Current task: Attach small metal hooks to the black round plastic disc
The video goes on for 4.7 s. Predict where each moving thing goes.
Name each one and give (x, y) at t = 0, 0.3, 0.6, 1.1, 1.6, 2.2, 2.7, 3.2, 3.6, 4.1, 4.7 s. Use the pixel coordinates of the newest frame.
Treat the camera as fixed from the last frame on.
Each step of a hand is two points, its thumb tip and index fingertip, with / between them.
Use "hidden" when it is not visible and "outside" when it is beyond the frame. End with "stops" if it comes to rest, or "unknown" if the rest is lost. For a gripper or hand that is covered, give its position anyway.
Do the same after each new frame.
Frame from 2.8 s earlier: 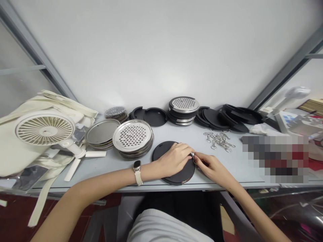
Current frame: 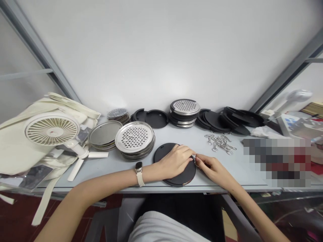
left hand: (192, 159)/(197, 159) (192, 159)/(197, 158) (193, 159)/(198, 158) (192, 159)/(197, 159) (193, 159)/(196, 155) (192, 158)/(195, 157) (193, 158)/(196, 156) (192, 159)/(196, 156) (192, 158)/(198, 152) (192, 159)/(198, 156) (194, 161)/(200, 158)

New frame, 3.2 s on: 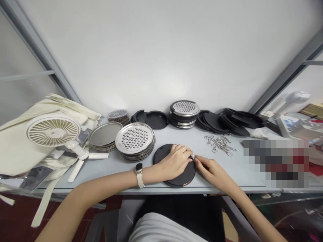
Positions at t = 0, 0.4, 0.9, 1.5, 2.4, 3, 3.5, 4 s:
right hand: (194, 160)/(197, 169) (194, 159)/(199, 170) (194, 160)/(199, 170) (197, 158)/(205, 169) (196, 159)/(203, 169) (195, 162)/(201, 170) (195, 160)/(197, 170) (195, 161)/(197, 170)

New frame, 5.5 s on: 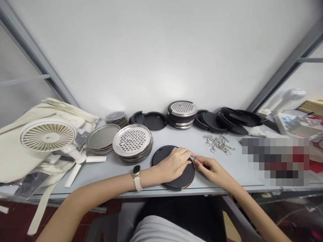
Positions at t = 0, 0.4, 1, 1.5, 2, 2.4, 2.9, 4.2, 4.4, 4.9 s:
right hand: (193, 161)/(200, 170) (194, 160)/(202, 169) (197, 156)/(203, 166) (193, 161)/(200, 171) (192, 163)/(194, 170) (193, 164)/(195, 171) (193, 162)/(194, 169) (194, 164)/(198, 173) stops

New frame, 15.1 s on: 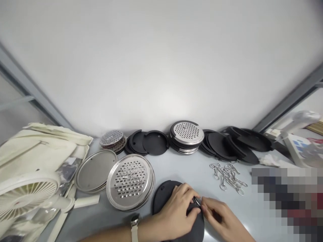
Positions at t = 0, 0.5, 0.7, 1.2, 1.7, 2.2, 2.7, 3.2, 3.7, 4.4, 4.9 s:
black round plastic disc: (178, 214) (179, 213) (180, 211) (181, 213) (181, 214) (181, 214) (178, 211) (174, 204) stops
small metal hook: (198, 202) (199, 201) (201, 198) (200, 201) (201, 202) (200, 202) (198, 197) (196, 192) stops
left hand: (198, 212)/(202, 201) (198, 210)/(204, 201) (198, 210)/(204, 200) (196, 208)/(204, 200) (198, 207)/(204, 203) (199, 208)/(205, 203) (188, 206)/(202, 199) (183, 202)/(192, 193) (183, 191)/(191, 183) (186, 190)/(193, 188) (187, 190)/(191, 184)
right hand: (200, 205)/(213, 217) (201, 201)/(212, 214) (201, 201)/(213, 213) (201, 202)/(214, 215) (201, 201)/(213, 214) (201, 201)/(213, 214) (198, 199)/(199, 206) (192, 194)/(199, 198) (194, 192)/(198, 196) (200, 196)/(200, 197) (201, 195)/(201, 196)

